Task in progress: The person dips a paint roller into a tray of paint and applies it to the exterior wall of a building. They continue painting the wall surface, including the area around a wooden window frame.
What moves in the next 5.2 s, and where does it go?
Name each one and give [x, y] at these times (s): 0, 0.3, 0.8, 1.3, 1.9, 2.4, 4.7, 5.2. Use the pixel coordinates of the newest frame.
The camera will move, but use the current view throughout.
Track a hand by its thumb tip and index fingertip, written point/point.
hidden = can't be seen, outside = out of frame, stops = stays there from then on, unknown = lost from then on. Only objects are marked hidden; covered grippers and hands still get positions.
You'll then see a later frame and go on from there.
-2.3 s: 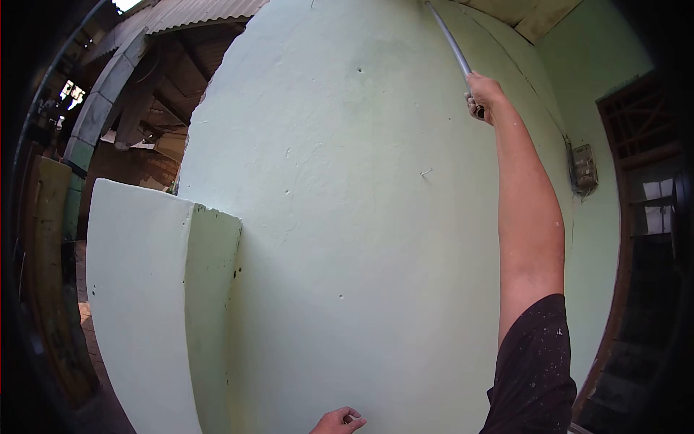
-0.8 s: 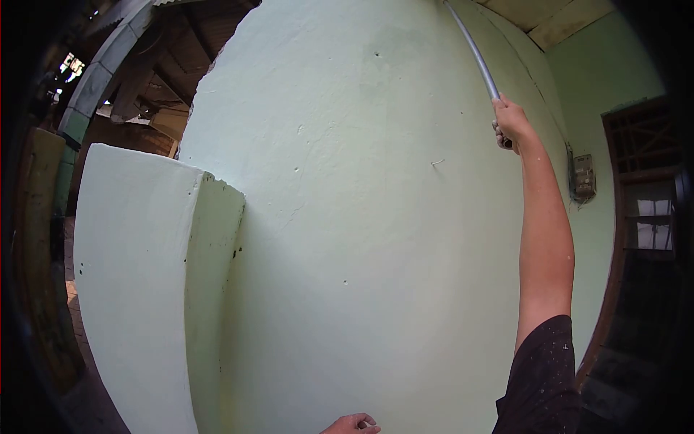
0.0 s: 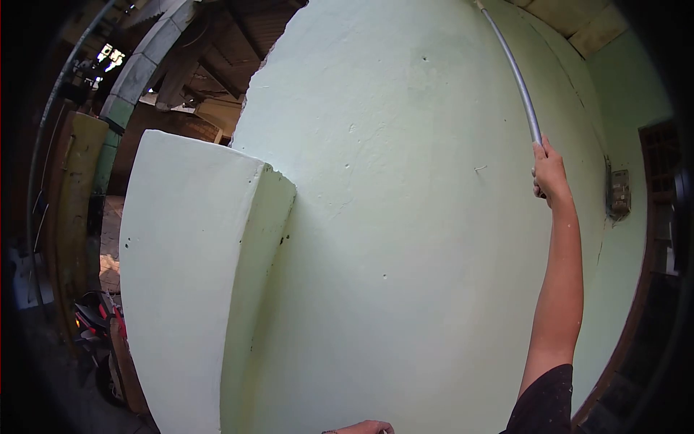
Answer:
paint roller on gray extension pole: [507, 52] [510, 83] [514, 110] [530, 215] [560, 157] [536, 161] hidden hidden
left hand: outside outside outside [499, 386]/[489, 373] [546, 227]/[532, 202] [527, 233]/[510, 203] unknown
right hand: [537, 144]/[542, 137] [525, 189]/[535, 177] [515, 237]/[525, 221] outside/[465, 432] [533, 336]/[507, 349] [487, 361]/[462, 378] unknown

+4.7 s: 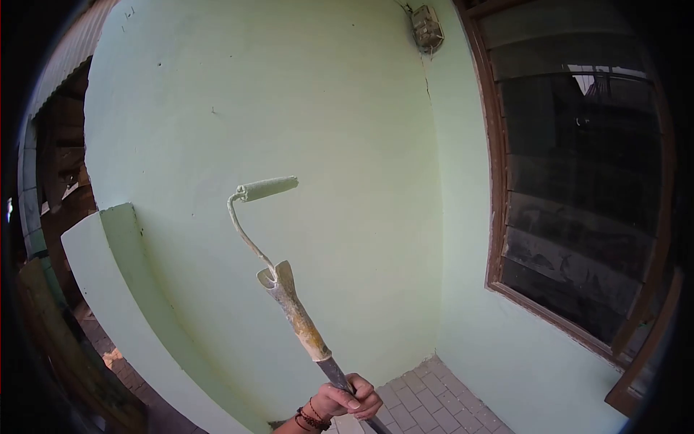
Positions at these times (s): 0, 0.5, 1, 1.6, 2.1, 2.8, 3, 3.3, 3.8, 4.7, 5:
paint roller on gray extension pole: hidden hidden hidden [426, 106] [433, 98] [427, 117] [429, 105] [425, 111] [424, 111] [423, 122] [424, 127]

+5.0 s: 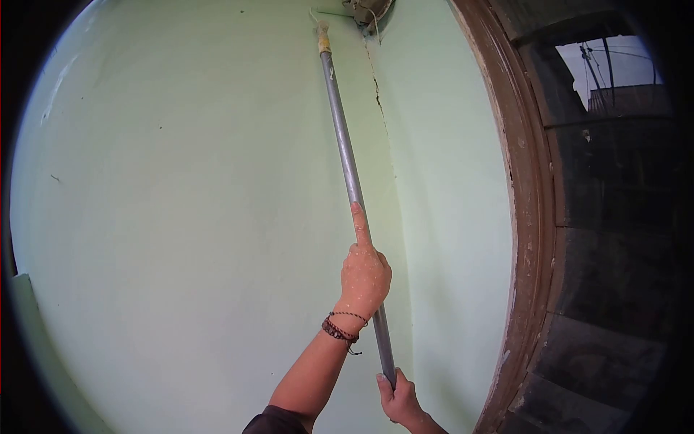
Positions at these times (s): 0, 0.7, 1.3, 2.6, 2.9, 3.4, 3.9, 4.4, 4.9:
paint roller on gray extension pole: [350, 174] [351, 185] [331, 96] [366, 374] outside hidden hidden hidden hidden
left hand: [371, 262]/[348, 215] [374, 266]/[350, 221] [351, 153]/[328, 105] outside/[368, 424] outside unknown
right hand: [381, 381]/[386, 384] [384, 385]/[389, 385] [360, 284]/[372, 302] outside unknown

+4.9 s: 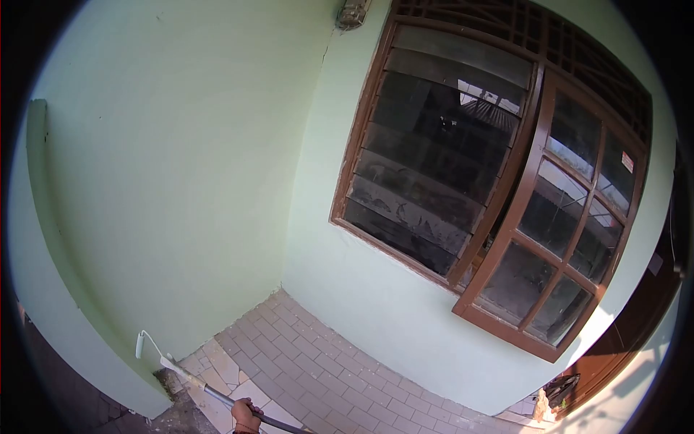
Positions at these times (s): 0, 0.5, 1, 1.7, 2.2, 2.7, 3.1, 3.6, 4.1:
paint roller on gray extension pole: [233, 405] [309, 329] [323, 206] [347, 112] [337, 54] [339, 71] [334, 47] [333, 62] [338, 86]
left hand: [247, 401]/[247, 399] [326, 350]/[321, 344] [291, 270]/[293, 267] [302, 213]/[300, 218] [319, 120]/[320, 131] [314, 141]/[315, 153] [318, 101]/[317, 113] [315, 128]/[315, 138] [307, 167]/[306, 176]
right hand: [354, 424]/[362, 430] [339, 415]/[346, 424] [273, 291]/[276, 293] [326, 142]/[324, 146] [344, 57]/[350, 64] [341, 76]/[350, 83] [349, 44]/[358, 51] [340, 65]/[346, 73] [330, 98]/[338, 105]

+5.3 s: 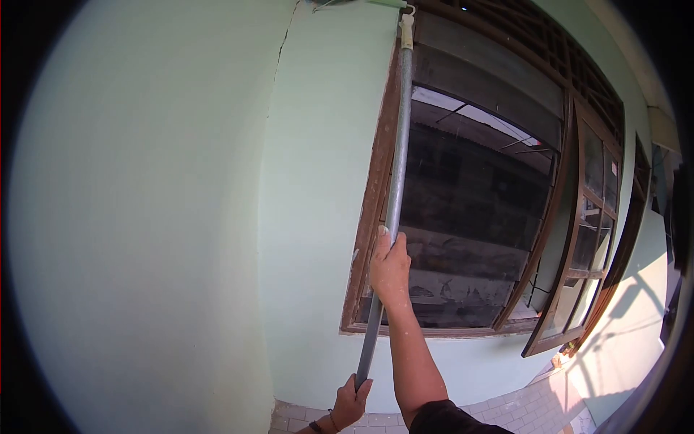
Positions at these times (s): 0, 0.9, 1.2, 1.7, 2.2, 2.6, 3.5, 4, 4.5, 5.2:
paint roller on gray extension pole: [398, 179] [388, 221] [388, 219] [378, 262] [391, 217] [374, 298] [382, 311] [371, 342] [384, 348] [396, 263]
left hand: [369, 381]/[364, 386] [359, 411]/[356, 414] [359, 413]/[355, 416] [356, 430]/[352, 429] [361, 415]/[353, 419] outside outside outside outside unknown
right hand: [384, 234]/[387, 242] [372, 285]/[376, 287] [370, 289]/[374, 295] [355, 343]/[361, 346] [381, 227]/[378, 245] [364, 327]/[365, 335] [364, 340]/[366, 348] [353, 373]/[356, 379] [362, 401]/[366, 404] unknown

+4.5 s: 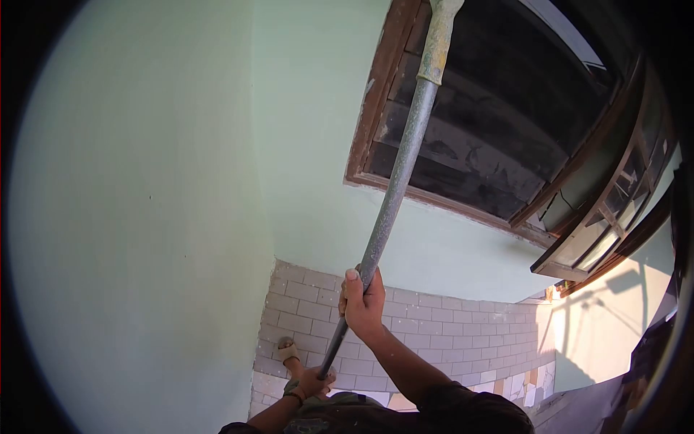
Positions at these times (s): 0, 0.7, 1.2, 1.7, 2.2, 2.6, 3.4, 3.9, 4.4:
paint roller on gray extension pole: [390, 206] [420, 86] outside outside outside outside hidden hidden hidden

